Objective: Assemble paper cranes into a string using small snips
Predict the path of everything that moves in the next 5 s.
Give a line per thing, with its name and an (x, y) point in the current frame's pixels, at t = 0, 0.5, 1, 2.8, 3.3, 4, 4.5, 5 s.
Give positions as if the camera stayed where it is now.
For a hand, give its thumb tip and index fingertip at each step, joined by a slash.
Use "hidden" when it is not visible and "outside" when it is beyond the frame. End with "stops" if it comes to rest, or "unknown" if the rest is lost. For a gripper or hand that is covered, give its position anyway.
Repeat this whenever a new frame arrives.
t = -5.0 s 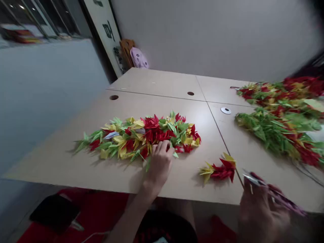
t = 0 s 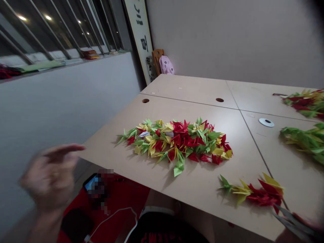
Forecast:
pink-handled snips: hidden hidden (271, 219) outside outside outside outside outside
green paper crane: (178, 169) (180, 163) (201, 175) (218, 180) (221, 183) (229, 186) stops
red paper crane: (217, 159) (217, 159) (217, 159) (217, 159) (217, 159) (221, 157) (220, 165) (219, 196)

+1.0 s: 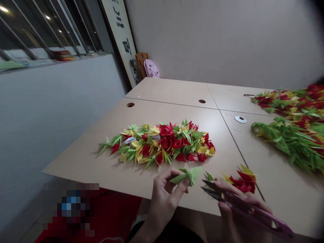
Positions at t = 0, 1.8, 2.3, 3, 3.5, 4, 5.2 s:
pink-handled snips: (243, 208) (281, 220) (283, 222) (287, 225) (297, 242) (261, 235) (270, 221)
green paper crane: (188, 176) (203, 178) (206, 181) (211, 183) stops
red paper crane: (201, 157) (201, 157) (201, 157) (205, 156) (204, 164) (203, 195) (189, 175)
left hand: (191, 179)/(188, 185) (199, 184)/(203, 187) (209, 194)/(208, 192) (201, 161)/(203, 160) (205, 167)/(204, 171) (204, 194)/(211, 197) (188, 180)/(193, 183)
right hand: (223, 203)/(239, 202) (256, 220)/(266, 212) unknown

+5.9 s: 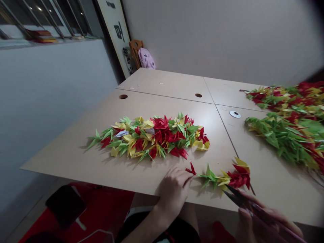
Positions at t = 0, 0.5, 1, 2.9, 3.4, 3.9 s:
pink-handled snips: (256, 211) (253, 204) (252, 205) (232, 199) (234, 202) (233, 206)
red paper crane: (182, 153) (181, 152) (183, 150) (191, 170) (194, 174) (190, 176)
left hand: (191, 179)/(196, 179) (177, 159)/(179, 159) (178, 154)/(183, 157) (195, 170)/(190, 169) (201, 177)/(193, 173) (193, 178)/(186, 175)
right hand: (239, 209)/(248, 200) (239, 201)/(259, 205) (239, 200)/(259, 203) (215, 193)/(233, 196) (216, 194)/(236, 197) (215, 197)/(233, 199)

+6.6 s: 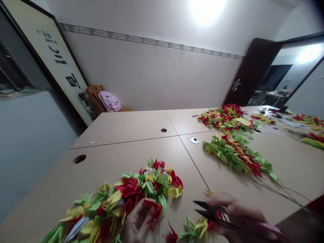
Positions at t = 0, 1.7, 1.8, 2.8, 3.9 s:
pink-handled snips: hidden (199, 220) (197, 222) (212, 230) hidden
red paper crane: (154, 211) (164, 212) (162, 214) outside outside
left hand: (159, 210)/(155, 207) (167, 215)/(168, 219) (168, 214)/(168, 216) outside outside/(87, 237)

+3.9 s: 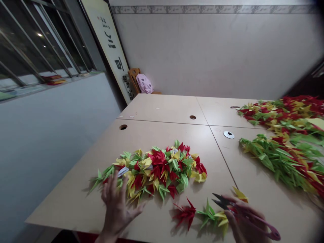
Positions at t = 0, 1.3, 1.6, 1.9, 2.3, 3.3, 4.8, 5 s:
pink-handled snips: hidden (232, 214) (251, 224) (294, 234) (281, 217) hidden (228, 143) (214, 149)
red paper crane: (189, 213) (189, 213) (189, 213) (189, 213) (192, 206) (189, 187) stops
red paper crane: (182, 215) (182, 215) (182, 215) (182, 215) (184, 207) (185, 189) stops
short row of red and yellow paper cranes: (232, 209) (232, 209) (232, 209) (232, 209) (232, 209) (215, 191) (215, 184) (215, 184)
pile of multicolored paper cranes: (153, 171) (159, 167) (161, 164) (157, 159) stops
left hand: (143, 198)/(129, 178) (147, 186)/(132, 170) (154, 182)/(133, 164) (159, 212)/(156, 191) outside/(210, 216) (218, 239)/(225, 232) (189, 140)/(192, 139) (208, 148)/(209, 137)

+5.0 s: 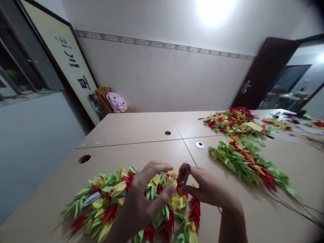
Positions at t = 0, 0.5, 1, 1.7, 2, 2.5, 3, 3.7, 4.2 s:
pink-handled snips: (183, 174) (173, 176) (169, 178) (187, 162) (181, 174) (165, 175) (174, 157) (176, 156) (180, 158)
left hand: (172, 182)/(173, 168) (178, 180)/(181, 168) (174, 184)/(179, 168) (180, 189)/(172, 163) (175, 185)/(172, 175) (166, 181)/(161, 169) (176, 187)/(171, 158) (173, 189)/(170, 160) (158, 177)/(158, 176)
right hand: (183, 186)/(180, 180) (171, 190)/(168, 184) (168, 185)/(157, 174) (191, 164)/(190, 155) (185, 179)/(186, 167) (172, 184)/(171, 172) (177, 161)/(168, 167) (176, 164)/(166, 165) (178, 164)/(178, 159)

